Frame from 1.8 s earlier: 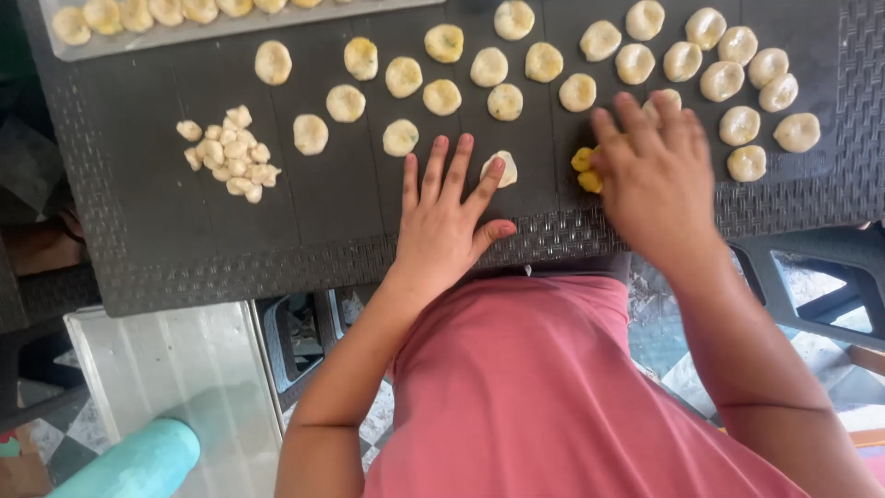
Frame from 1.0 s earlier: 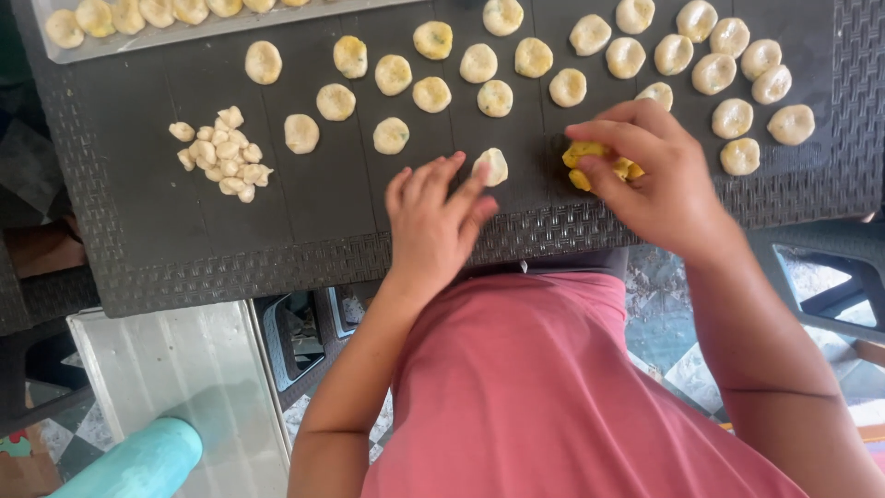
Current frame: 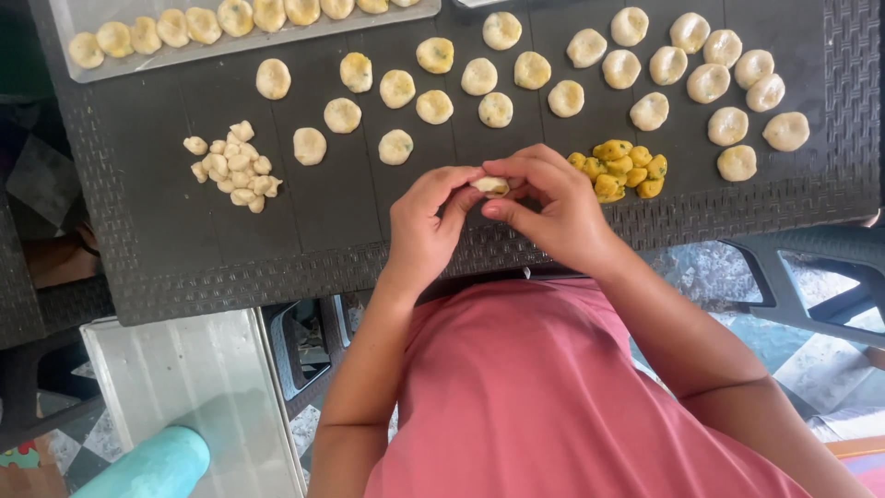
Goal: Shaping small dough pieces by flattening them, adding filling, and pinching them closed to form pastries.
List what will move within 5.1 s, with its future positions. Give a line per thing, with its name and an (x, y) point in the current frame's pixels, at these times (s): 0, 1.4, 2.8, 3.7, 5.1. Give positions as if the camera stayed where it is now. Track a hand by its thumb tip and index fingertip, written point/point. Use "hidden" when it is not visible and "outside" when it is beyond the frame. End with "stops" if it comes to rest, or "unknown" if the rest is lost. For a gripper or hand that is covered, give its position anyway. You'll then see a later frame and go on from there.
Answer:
pale dough round: (489, 184) (478, 191) (563, 101) (583, 73) (583, 73)
pale dough round: hidden hidden (244, 189) (466, 212) (488, 173)
left hand: (482, 190)/(482, 172) (477, 201)/(452, 165) (252, 194)/(236, 182) (473, 232)/(452, 192) (410, 207)/(422, 187)
right hand: (485, 207)/(490, 167) (468, 182)/(477, 145) (540, 112)/(552, 98) (485, 198)/(469, 192) (484, 179)/(488, 148)

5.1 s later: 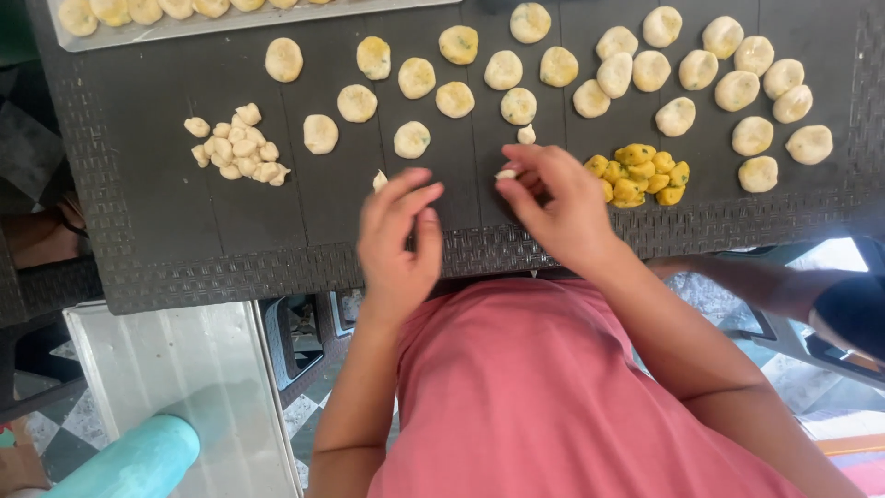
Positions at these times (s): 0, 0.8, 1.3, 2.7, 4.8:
pale dough round: (506, 176) (497, 182) (500, 182) (501, 190) (585, 105)
yellow filling lump: (596, 166) (587, 174) (567, 159) hidden hidden
left hand: (426, 209)/(440, 188) (507, 234)/(498, 184) (496, 199)/(495, 172) (522, 207)/(507, 170) unknown
right hand: (501, 181)/(508, 150) (586, 176)/(596, 154) (552, 172)/(564, 143) (513, 178)/(505, 178) (532, 176)/(555, 152)

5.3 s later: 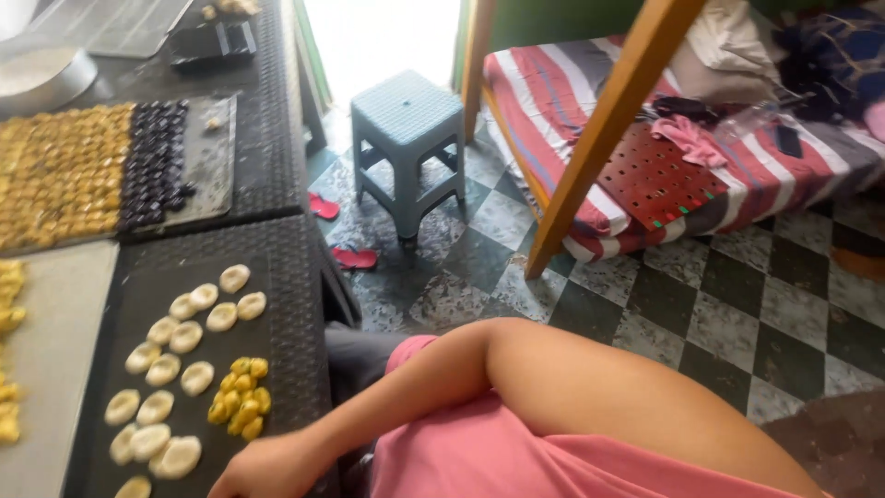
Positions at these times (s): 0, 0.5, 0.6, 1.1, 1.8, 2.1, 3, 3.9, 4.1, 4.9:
right hand: outside outside outside outside (216, 422)/(202, 427) (218, 432)/(195, 439) outside outside outside outside

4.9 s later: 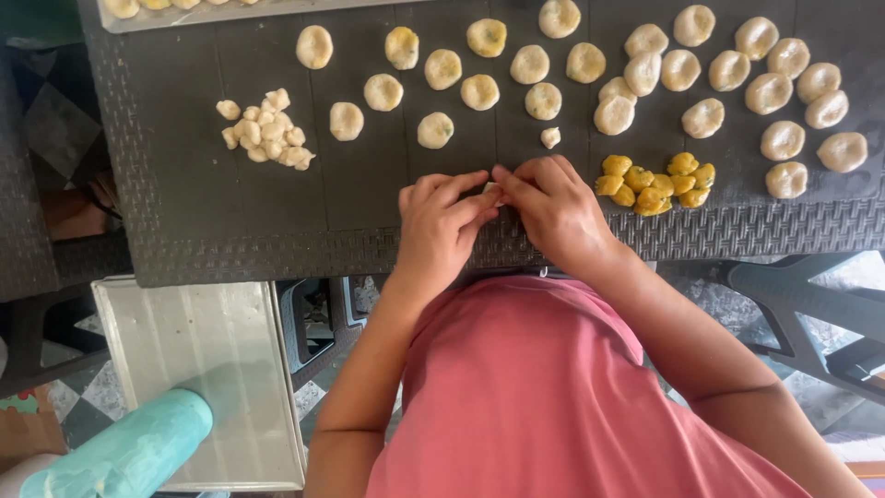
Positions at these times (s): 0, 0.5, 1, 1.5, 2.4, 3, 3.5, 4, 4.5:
pale dough piece: (492, 191) (496, 200) (501, 201) (529, 170) (669, 101) stops
yellow filling lump: hidden hidden hidden hidden (620, 162) (595, 170) (574, 177) (521, 188) (536, 206)
left hand: (498, 208)/(498, 193) (505, 212)/(483, 171) (474, 205)/(459, 172) (278, 95)/(277, 87) (496, 196)/(503, 165) (519, 229)/(513, 182) (518, 204)/(509, 183) (519, 184)/(513, 181) (517, 201)/(518, 183)
right hand: (505, 188)/(498, 174) (495, 201)/(500, 160) (498, 204)/(495, 169) (549, 178)/(546, 174) (508, 187)/(512, 164) (593, 167)/(605, 143) (566, 185)/(568, 161) (532, 191)/(531, 175) (523, 213)/(530, 181)

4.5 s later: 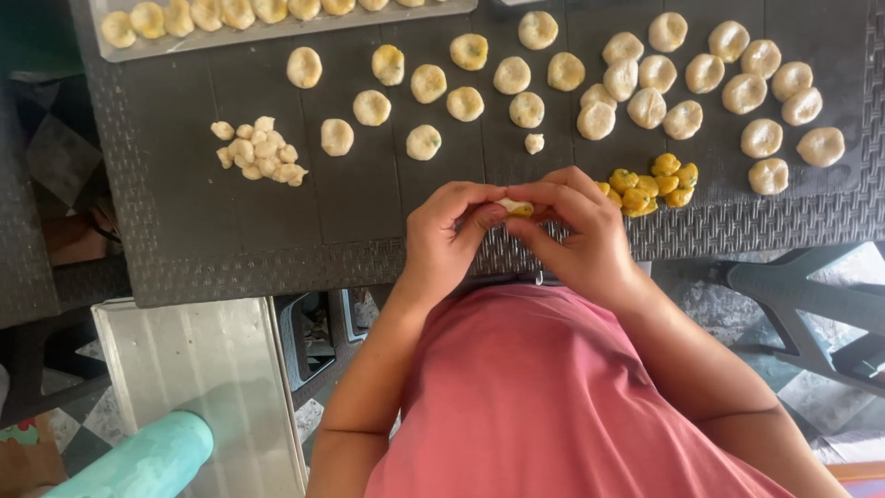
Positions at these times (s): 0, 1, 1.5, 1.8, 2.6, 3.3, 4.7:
pale dough round: (514, 206) (493, 197) (494, 204) (496, 208) (506, 214) (530, 72) (530, 72)
pale dough round: hidden hidden hidden hidden (300, 175) (504, 185) (502, 193)
left hand: (503, 207)/(503, 190) (493, 207)/(487, 199) (493, 211)/(482, 188) (467, 212)/(456, 203) (301, 181)/(297, 171) (477, 208)/(476, 183) (486, 201)/(489, 182)
right hand: (509, 219)/(514, 188) (499, 197)/(488, 177) (498, 201)/(501, 195) (484, 211)/(499, 168) (502, 217)/(512, 208) (499, 185)/(503, 171) (611, 214)/(611, 198)

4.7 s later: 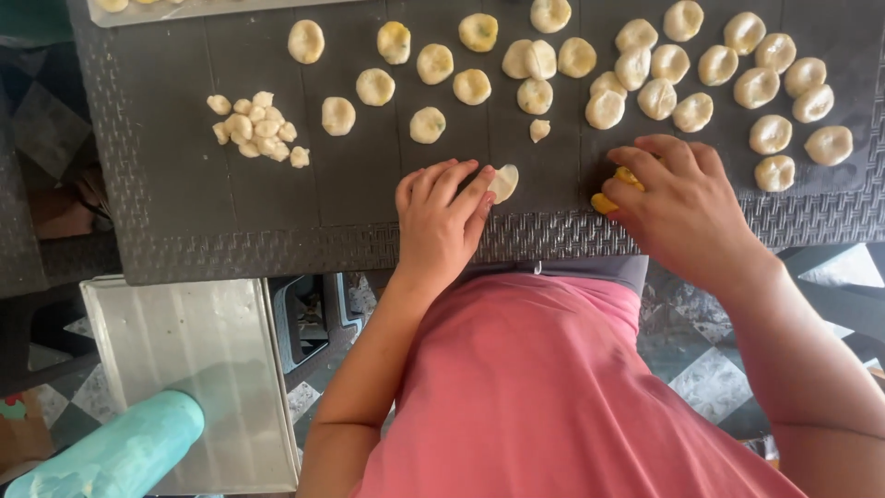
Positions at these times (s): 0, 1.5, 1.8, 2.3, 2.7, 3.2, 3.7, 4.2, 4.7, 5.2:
small white dough bit: (539, 130) (539, 130) (539, 130) (539, 130) (539, 130) (539, 130) (539, 130) (539, 130) (480, 165) (486, 171)
pale dough round: (503, 183) (492, 186) (497, 198) (494, 173) (470, 188) (476, 194) (472, 191) (593, 56) stops
yellow filling lump: (625, 177) (495, 191) (505, 203) hidden hidden hidden hidden hidden hidden hidden
yellow filling lump: (603, 202) (603, 202) (603, 202) (603, 202) (603, 202) (603, 202) (603, 202) (603, 202) (603, 202) (585, 142)
left hand: (487, 190)/(491, 171) (495, 201)/(487, 177) (492, 201)/(494, 183) (499, 186)/(492, 160) (475, 204)/(472, 195) (467, 196)/(459, 171) (474, 207)/(445, 175) (448, 199)/(439, 176) (491, 219)/(476, 162) (493, 232)/(486, 185)
right hand: (613, 207)/(613, 192) (496, 187)/(496, 165) (493, 209)/(497, 177) (496, 169)/(494, 164) (485, 185)/(473, 179) (470, 192)/(485, 159) (476, 202)/(474, 159) (554, 121)/(575, 103) (476, 199)/(478, 174) (566, 163)/(559, 142)

